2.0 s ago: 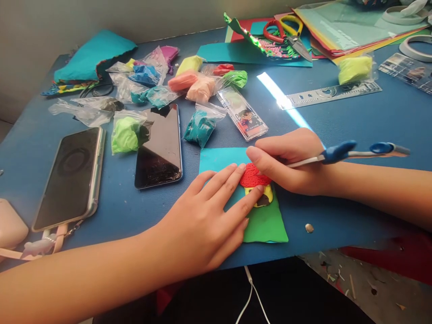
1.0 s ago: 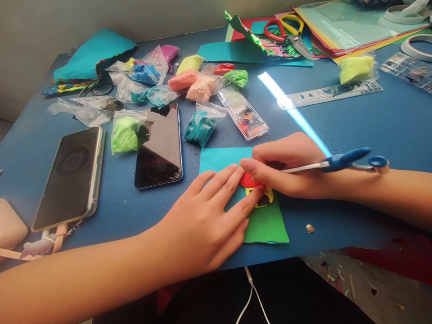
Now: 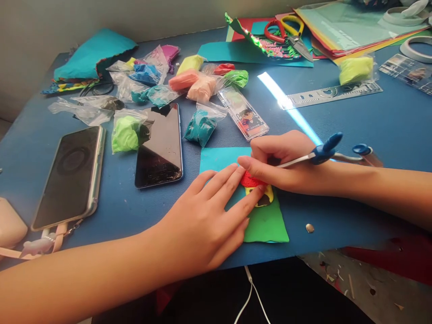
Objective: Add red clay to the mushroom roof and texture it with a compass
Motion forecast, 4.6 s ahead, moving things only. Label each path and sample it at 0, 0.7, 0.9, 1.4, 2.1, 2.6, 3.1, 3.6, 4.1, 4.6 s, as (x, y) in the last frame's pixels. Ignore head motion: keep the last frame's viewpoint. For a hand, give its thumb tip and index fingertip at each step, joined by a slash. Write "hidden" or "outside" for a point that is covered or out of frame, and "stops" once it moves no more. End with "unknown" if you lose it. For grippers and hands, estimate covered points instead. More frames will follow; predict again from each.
blue and silver drawing compass: (320, 156) (324, 156) (332, 157) (327, 167) (297, 120) (295, 124) (291, 127) (291, 128) (293, 129) (305, 122)
right hand: (238, 163)/(270, 173) (241, 156)/(273, 169) (239, 159)/(270, 171) (237, 168)/(265, 173) (233, 154)/(258, 168) (236, 155)/(255, 170) (238, 155)/(255, 172) (241, 156)/(257, 172) (249, 155)/(256, 170) (263, 153)/(292, 161)

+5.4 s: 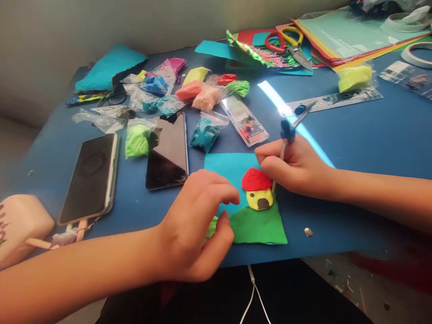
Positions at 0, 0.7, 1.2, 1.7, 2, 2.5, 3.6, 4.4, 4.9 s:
blue and silver drawing compass: (288, 133) (287, 142) (288, 142) (294, 135) (288, 120) (257, 123) (252, 126) stops
teal card with clay mushroom house: (244, 198) (244, 198) (244, 198) (244, 198) (244, 198) (244, 198) (244, 197) (255, 167) (250, 158)
left hand: (222, 211)/(243, 210) (200, 241)/(192, 226) (199, 245)/(190, 229) (205, 240)/(197, 233) (218, 218)/(218, 244) (236, 198)/(245, 170) (230, 193)/(237, 167) (227, 196)/(239, 179) (227, 193)/(206, 139)
right hand: (259, 164)/(290, 171) (257, 163)/(280, 182) (261, 162)/(281, 182) (244, 144)/(248, 155) (240, 134)/(256, 160) (246, 134)/(281, 153) (255, 210)/(256, 179) (256, 171)/(272, 171) unknown

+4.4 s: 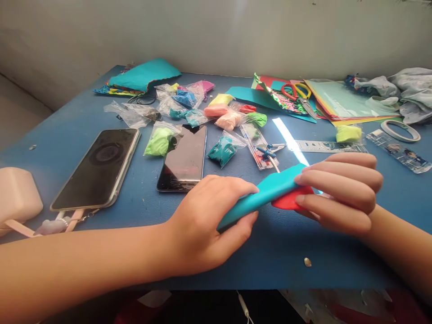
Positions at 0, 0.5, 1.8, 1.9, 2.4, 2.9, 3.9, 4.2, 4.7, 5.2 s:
teal card with clay mushroom house: (271, 189) (272, 180) (266, 177) (266, 181) (266, 185) (261, 187) (274, 182) (292, 127) (252, 71) (207, 82)
left hand: (247, 211)/(260, 197) (246, 208)/(238, 157) (245, 201)/(264, 143) (244, 203)/(268, 145) (243, 195)/(250, 146) (245, 177)/(232, 144) (268, 178)/(254, 183) (237, 163)/(234, 198) (260, 255)/(230, 254) (241, 307)/(224, 265)

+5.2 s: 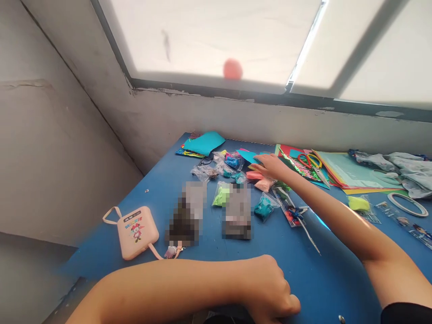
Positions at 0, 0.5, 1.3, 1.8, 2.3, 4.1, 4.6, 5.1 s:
left hand: outside/(275, 305) outside/(272, 301) (297, 275)/(283, 295) (293, 272)/(281, 292) (293, 267)/(296, 284) (275, 284)/(266, 289) (274, 300)/(273, 293) (278, 269)/(277, 280)
right hand: (251, 165)/(254, 162) (322, 189)/(317, 189) (321, 189)/(315, 189) (332, 190)/(321, 189) (335, 199)/(330, 201) unknown

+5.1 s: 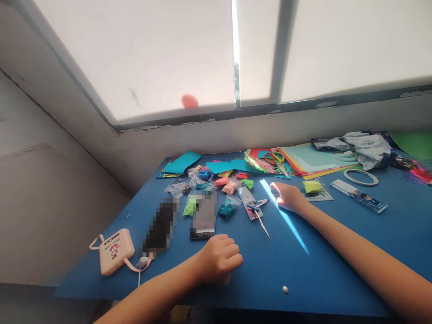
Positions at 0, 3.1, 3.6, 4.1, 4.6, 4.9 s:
large L-shaped teal paper sheet: (242, 166) hidden hidden (255, 163) (254, 157) (236, 192)
right hand: (282, 193)/(273, 190) (271, 176)/(267, 164) (270, 176)/(266, 165) (272, 174)/(268, 164) (271, 176)/(269, 165) (273, 177)/(270, 173)

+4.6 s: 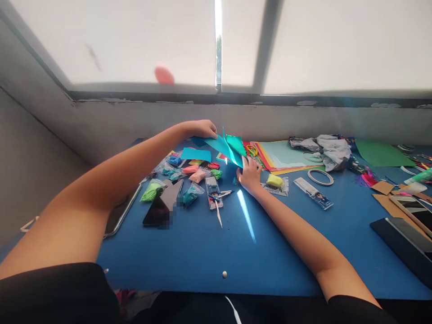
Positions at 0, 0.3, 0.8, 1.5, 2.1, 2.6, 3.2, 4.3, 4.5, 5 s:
blue and silver drawing compass: (216, 198) (216, 198) (231, 193) (252, 187) (253, 175) stops
large L-shaped teal paper sheet: (224, 148) (187, 182) (142, 307) (153, 297) (199, 229) (204, 242) (207, 240) (207, 251) stops
clear plastic stencil ruler: (267, 187) (267, 187) (267, 187) (263, 186) (266, 187) (276, 184) (272, 199) (225, 242) (224, 242) (224, 237)
left hand: (215, 141)/(214, 142) (168, 172)/(162, 181) outside (149, 271)/(157, 255) (210, 202)/(210, 202) (213, 210)/(213, 209) (205, 210)/(196, 212) (235, 200)/(233, 201) (245, 205)/(243, 205) (248, 202)/(248, 204)
right hand: (239, 169)/(241, 158) (241, 171)/(240, 167) (209, 200)/(207, 192) (257, 189)/(258, 183) (263, 187)/(267, 187) (273, 184)/(274, 186) (270, 204)/(263, 201) (230, 245)/(223, 238) (224, 249)/(222, 239) (224, 246)/(222, 233)

